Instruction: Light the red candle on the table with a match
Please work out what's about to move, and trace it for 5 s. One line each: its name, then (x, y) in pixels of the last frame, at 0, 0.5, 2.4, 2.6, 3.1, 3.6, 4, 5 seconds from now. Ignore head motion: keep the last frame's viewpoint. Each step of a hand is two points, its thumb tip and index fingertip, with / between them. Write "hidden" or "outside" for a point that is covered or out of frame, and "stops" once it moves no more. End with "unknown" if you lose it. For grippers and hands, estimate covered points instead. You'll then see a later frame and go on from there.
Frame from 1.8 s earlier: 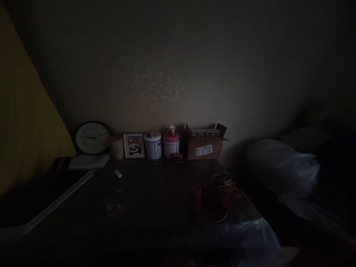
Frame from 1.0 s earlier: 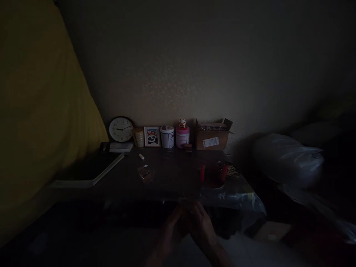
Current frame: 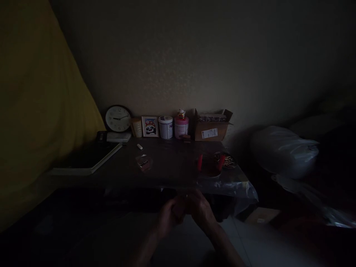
small reddish-brown matchbox: (180, 207) (179, 211) (178, 218) (178, 218) (178, 213) stops
left hand: (178, 198)/(183, 196) (178, 200)/(184, 202) (181, 203)/(186, 215) (181, 202)/(186, 215) (178, 201)/(185, 200) (180, 199)/(188, 205) (178, 199)/(186, 201) (179, 199)/(185, 199)

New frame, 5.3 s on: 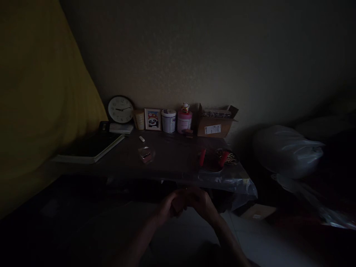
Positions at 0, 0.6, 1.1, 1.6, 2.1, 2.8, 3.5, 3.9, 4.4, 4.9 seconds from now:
small reddish-brown matchbox: (178, 204) (178, 203) (177, 200) (177, 195) (178, 196) (179, 196) (179, 193) stops
left hand: (179, 192)/(185, 192) (178, 192)/(184, 190) (177, 190)/(183, 187) (175, 187)/(178, 178) (176, 187)/(180, 183) (176, 187)/(180, 187) (181, 189)/(183, 184) stops
right hand: (188, 197)/(185, 197) (188, 194)/(185, 193) (193, 186)/(192, 188) (184, 196)/(183, 183) (181, 200)/(180, 183) (182, 199)/(181, 187) (192, 189)/(190, 184) (194, 187)/(192, 186) (191, 188)/(189, 187) (191, 188)/(188, 186)

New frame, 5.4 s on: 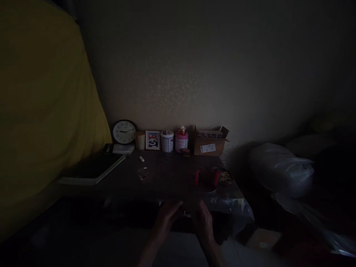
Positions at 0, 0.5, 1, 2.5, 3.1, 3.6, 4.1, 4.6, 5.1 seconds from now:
small reddish-brown matchbox: (179, 210) (178, 208) (174, 212) (161, 209) stops
wooden match: (187, 214) (192, 215) (191, 216) (202, 195) (201, 190) (201, 179) (201, 173) stops
left hand: (179, 203)/(181, 200) (178, 203)/(179, 200) (174, 207)/(176, 202) (162, 202)/(163, 200) stops
right hand: (193, 206)/(189, 204) (200, 203)/(195, 198) (197, 203)/(195, 201) (205, 197)/(203, 196) (204, 192)/(202, 193) (204, 182)/(204, 182) (204, 175)/(204, 176) (202, 172)/(203, 173) (202, 172)/(202, 173)

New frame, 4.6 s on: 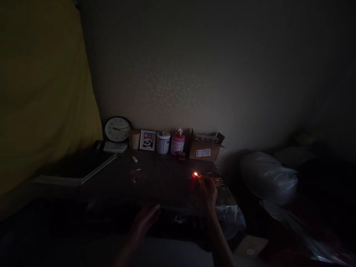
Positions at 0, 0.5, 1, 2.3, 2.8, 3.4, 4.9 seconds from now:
small reddish-brown matchbox: (154, 214) (154, 214) (155, 214) (156, 217) (157, 216) (170, 220) (165, 224)
wooden match: (198, 176) (198, 176) (198, 175) hidden (221, 188) hidden hidden
left hand: (157, 207)/(157, 204) (156, 207)/(157, 204) (156, 207)/(157, 204) (159, 209)/(160, 206) (158, 210)/(159, 206) (165, 214)/(163, 213) (165, 225)/(165, 216)
right hand: (200, 178)/(200, 179) (200, 178)/(200, 178) (201, 178)/(200, 178) (246, 202)/(246, 203) (227, 185)/(226, 185) (181, 214)/(177, 214) (167, 223)/(166, 222)

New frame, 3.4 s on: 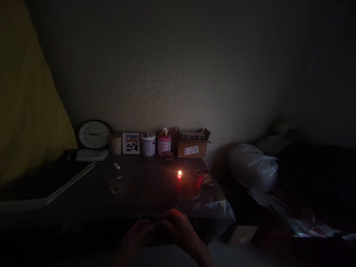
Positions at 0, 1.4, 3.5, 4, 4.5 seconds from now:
left hand: (150, 223)/(149, 222) (150, 236)/(151, 225) unknown
right hand: (166, 221)/(162, 221) (152, 234)/(151, 232) unknown

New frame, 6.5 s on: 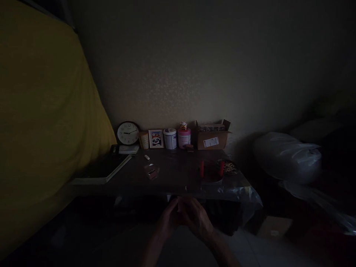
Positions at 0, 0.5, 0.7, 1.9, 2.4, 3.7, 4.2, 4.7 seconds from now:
small reddish-brown matchbox: (181, 207) (183, 206) (183, 207) (181, 216) (181, 219) (182, 224) (181, 226) (182, 227)
left hand: (178, 199)/(185, 199) (179, 201)/(186, 200) (179, 200)/(186, 199) (180, 209)/(187, 208) (180, 210)/(185, 210) (184, 213)/(191, 220) (185, 214)/(191, 222) (185, 213)/(191, 224)
right hand: (185, 211)/(180, 199) (186, 212)/(180, 199) (186, 212)/(181, 198) (192, 202)/(190, 205) (191, 209)/(187, 211) (191, 216)/(186, 216) (192, 217)/(189, 219) (192, 218)/(187, 216)

